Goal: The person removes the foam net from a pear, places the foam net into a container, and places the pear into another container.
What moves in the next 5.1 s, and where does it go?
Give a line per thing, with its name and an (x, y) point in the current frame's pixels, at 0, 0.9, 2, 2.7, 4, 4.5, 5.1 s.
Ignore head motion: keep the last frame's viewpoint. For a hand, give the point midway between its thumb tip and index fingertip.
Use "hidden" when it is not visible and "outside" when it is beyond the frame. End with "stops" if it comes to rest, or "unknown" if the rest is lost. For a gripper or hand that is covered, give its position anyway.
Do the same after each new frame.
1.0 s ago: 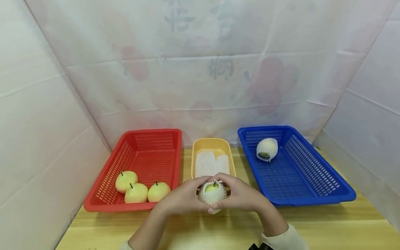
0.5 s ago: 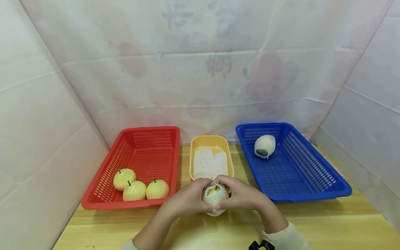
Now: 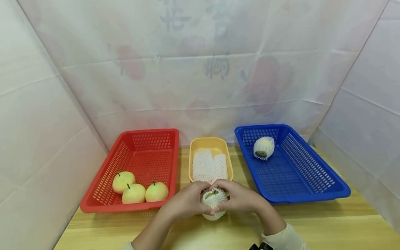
right hand: (214, 204) (213, 202) (215, 196) (215, 195) (215, 205) stops

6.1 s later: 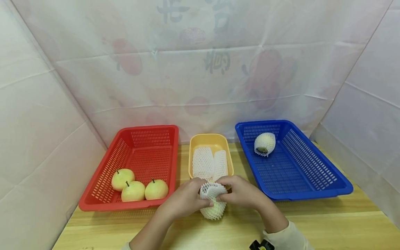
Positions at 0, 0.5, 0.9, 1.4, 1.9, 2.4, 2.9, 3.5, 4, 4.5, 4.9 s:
white foam net: (213, 201) (214, 202) (214, 202) (213, 201) (213, 198) (213, 196) (213, 194) (213, 189) (214, 184) (212, 181) (213, 178)
left hand: (215, 203) (217, 207) (216, 210) (216, 204) (216, 199) (215, 202) (213, 201) (214, 196) (216, 194) (214, 189) (214, 187)
right hand: (218, 199) (217, 202) (218, 205) (219, 204) (219, 201) (219, 198) (219, 196) (220, 197) (221, 193) (220, 187) (224, 183)

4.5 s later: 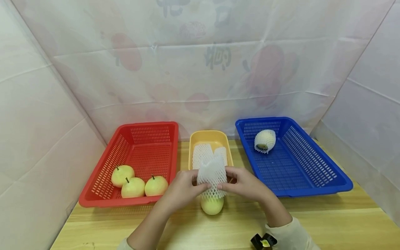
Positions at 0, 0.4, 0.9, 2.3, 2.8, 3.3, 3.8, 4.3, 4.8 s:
white foam net: (212, 178) (213, 175) (218, 165) (222, 141) (219, 138) (211, 135) (207, 133) (205, 143) (204, 143)
left hand: (214, 186) (214, 184) (219, 195) (222, 202) (223, 202) (223, 202) (215, 205) stops
right hand: (220, 184) (223, 180) (228, 169) (232, 145) (228, 140) (226, 137) (221, 133) (217, 143) (215, 143)

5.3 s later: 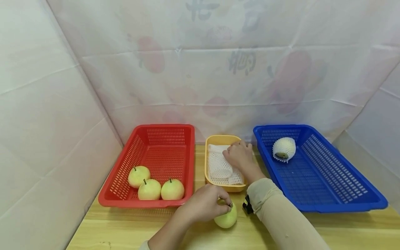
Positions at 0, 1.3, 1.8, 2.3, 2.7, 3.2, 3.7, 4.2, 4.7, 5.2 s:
yellow pear: (226, 215) (225, 215) (225, 216) (225, 216) (226, 217) (228, 220) (227, 221) (230, 215) (227, 197) (213, 180)
left hand: (234, 213) (234, 213) (234, 213) (234, 214) (235, 215) (238, 216) (236, 212) (239, 216) (234, 197) (216, 175)
right hand: (230, 152) (218, 155) (217, 156) (218, 159) (222, 180) (228, 207) (230, 219) (234, 212) (231, 195) (213, 182)

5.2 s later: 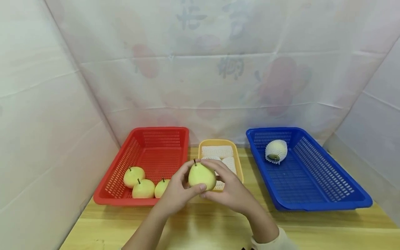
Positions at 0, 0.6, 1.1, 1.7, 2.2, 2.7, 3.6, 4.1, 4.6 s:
yellow pear: (202, 178) (184, 166) (178, 166) (163, 160) (154, 162) (159, 169) (161, 172) stops
left hand: (205, 174) (188, 160) (183, 161) (170, 157) (160, 158) (165, 168) (170, 162) (196, 168) (271, 199)
right hand: (201, 180) (182, 167) (179, 166) (173, 170) (164, 191) (162, 200) (169, 195) (218, 182) (267, 149)

